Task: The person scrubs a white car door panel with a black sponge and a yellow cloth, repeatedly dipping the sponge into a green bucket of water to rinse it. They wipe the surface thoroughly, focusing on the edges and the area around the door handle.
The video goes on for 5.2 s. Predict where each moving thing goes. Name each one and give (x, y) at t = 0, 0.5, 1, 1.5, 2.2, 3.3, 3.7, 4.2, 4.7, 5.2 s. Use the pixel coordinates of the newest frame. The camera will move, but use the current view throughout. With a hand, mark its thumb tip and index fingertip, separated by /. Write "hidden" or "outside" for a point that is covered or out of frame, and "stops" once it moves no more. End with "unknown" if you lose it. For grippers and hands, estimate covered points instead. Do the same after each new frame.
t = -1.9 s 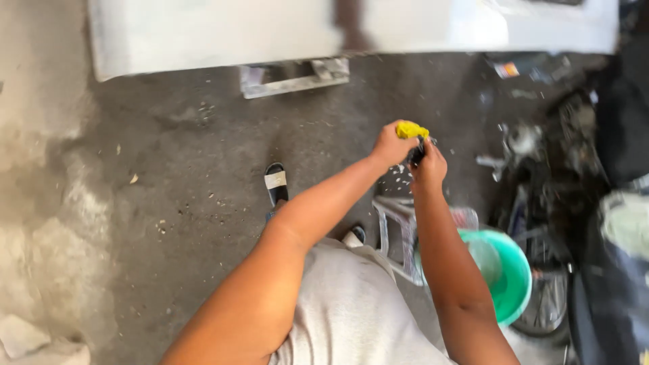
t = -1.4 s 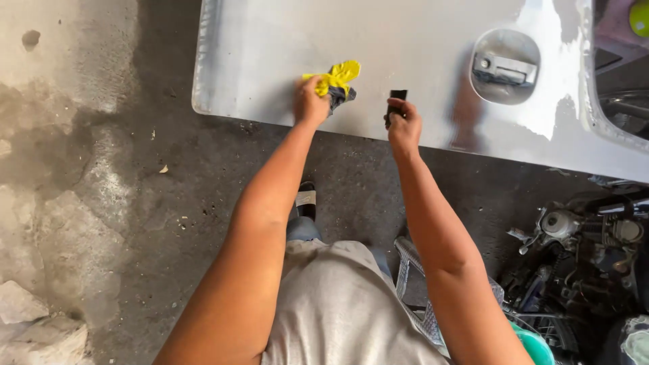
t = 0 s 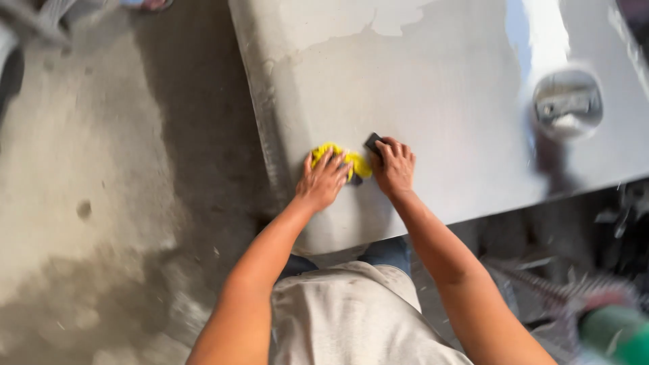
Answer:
yellow and grey cloth: (341, 162) (348, 181) (333, 117) (323, 22) outside (363, 33) (360, 129) (325, 108) (337, 130) outside
black sponge block: (375, 145) (372, 188) (355, 189) (344, 95) (359, 46) (335, 79) (337, 165) (327, 190) (332, 172) (311, 34)
left hand: (344, 180)/(350, 163) (347, 212)/(359, 199) (321, 132)/(338, 124) (312, 39)/(328, 29) (336, 16)/(353, 9) (347, 49)/(361, 46) (333, 131)/(348, 142) (309, 99)/(315, 116) (318, 114)/(327, 133) (328, 8)/(342, 4)
right hand: (377, 155)/(380, 142) (367, 195)/(375, 189) (345, 191)/(354, 186) (335, 96)/(341, 95) (347, 50)/(356, 45) (327, 75)/(332, 77) (332, 160)/(336, 168) (326, 184)/(328, 195) (326, 167)/(331, 175) (302, 45)/(309, 36)

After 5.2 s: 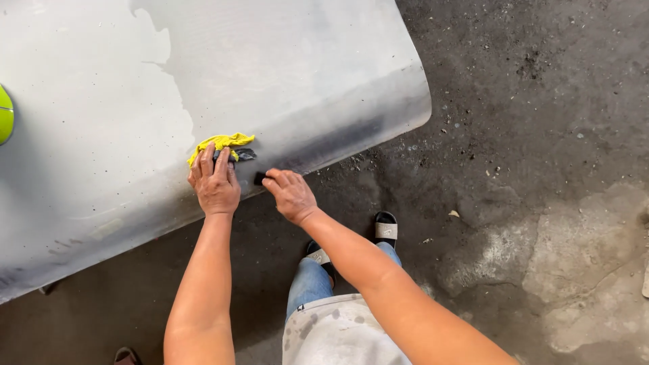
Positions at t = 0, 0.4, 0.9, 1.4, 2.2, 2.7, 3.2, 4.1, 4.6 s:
yellow and grey cloth: (221, 150) (216, 152) (214, 155) (215, 160) (205, 159) (206, 161) (203, 154) (213, 157) (213, 157)
black sponge block: (263, 179) (378, 123) (405, 123) (383, 138) (259, 146) (292, 116) (343, 82) (293, 163) (273, 171)
left hand: (230, 168)/(227, 150) (227, 168)/(223, 152) (224, 170)/(219, 154) (227, 175)/(222, 158) (223, 168)/(209, 154) (223, 170)/(210, 157) (225, 165)/(210, 151) (233, 169)/(218, 153) (235, 171)/(219, 155)
right hand: (275, 189)/(265, 182) (372, 128)/(376, 124) (390, 127)/(399, 122) (364, 145)/(368, 137) (266, 156)/(250, 150) (288, 124)/(283, 113) (340, 89)/(338, 84) (301, 170)/(286, 165) (289, 173)/(278, 168)

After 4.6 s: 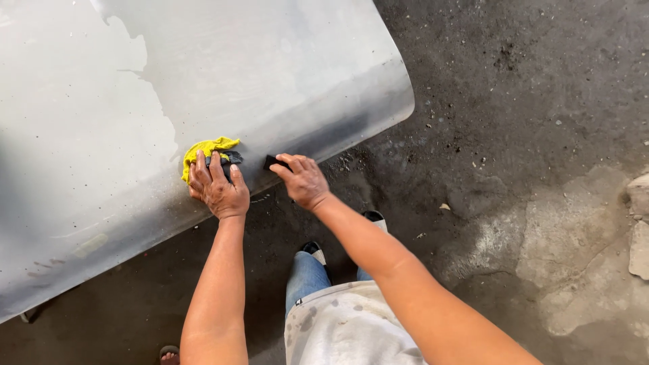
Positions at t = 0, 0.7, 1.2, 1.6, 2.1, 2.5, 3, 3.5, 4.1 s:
yellow and grey cloth: (211, 156) (206, 158) (204, 164) (199, 170) (196, 172) (207, 167) (319, 148) (295, 146) (301, 146)
black sponge block: (275, 163) (310, 142) (242, 174) (300, 115) (364, 92) (381, 125) (383, 81) (431, 59) (428, 48)
left hand: (235, 168)/(216, 154) (230, 169)/(210, 155) (228, 173)/(211, 160) (224, 178)/(204, 167) (227, 177)/(208, 166) (241, 171)/(217, 161) (347, 165)/(329, 145) (313, 147)/(298, 138) (315, 152)/(301, 142)
right hand: (291, 163)/(279, 160) (316, 144)/(309, 149) (261, 175)/(241, 176) (296, 119)/(294, 114) (359, 100)/(361, 94) (381, 129)/(379, 123) (387, 91)/(383, 80) (436, 70)/(433, 61) (425, 61)/(426, 51)

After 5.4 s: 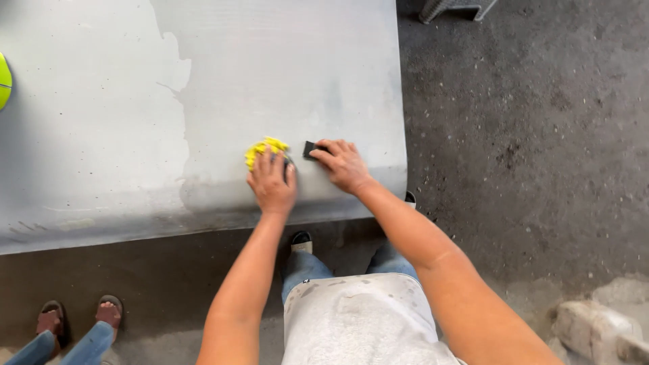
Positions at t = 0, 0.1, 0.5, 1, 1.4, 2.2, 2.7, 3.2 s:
yellow and grey cloth: (268, 153) (297, 159) (311, 110) (346, 75) outside (377, 189) (363, 105) (360, 103)
black sponge block: (313, 151) (344, 119) (343, 90) (383, 49) outside outside outside (384, 34)
left hand: (290, 167)/(279, 152) (320, 174)/(309, 158) (336, 119)/(322, 104) (371, 87)/(360, 70) outside (384, 168)/(370, 180) (379, 88)/(359, 93) (379, 85)/(360, 91)
right hand: (322, 163)/(313, 153) (352, 129)/(343, 122) (349, 100)/(344, 90) (389, 57)/(385, 46) (421, 7)/outside outside outside (399, 20)/(387, 28)

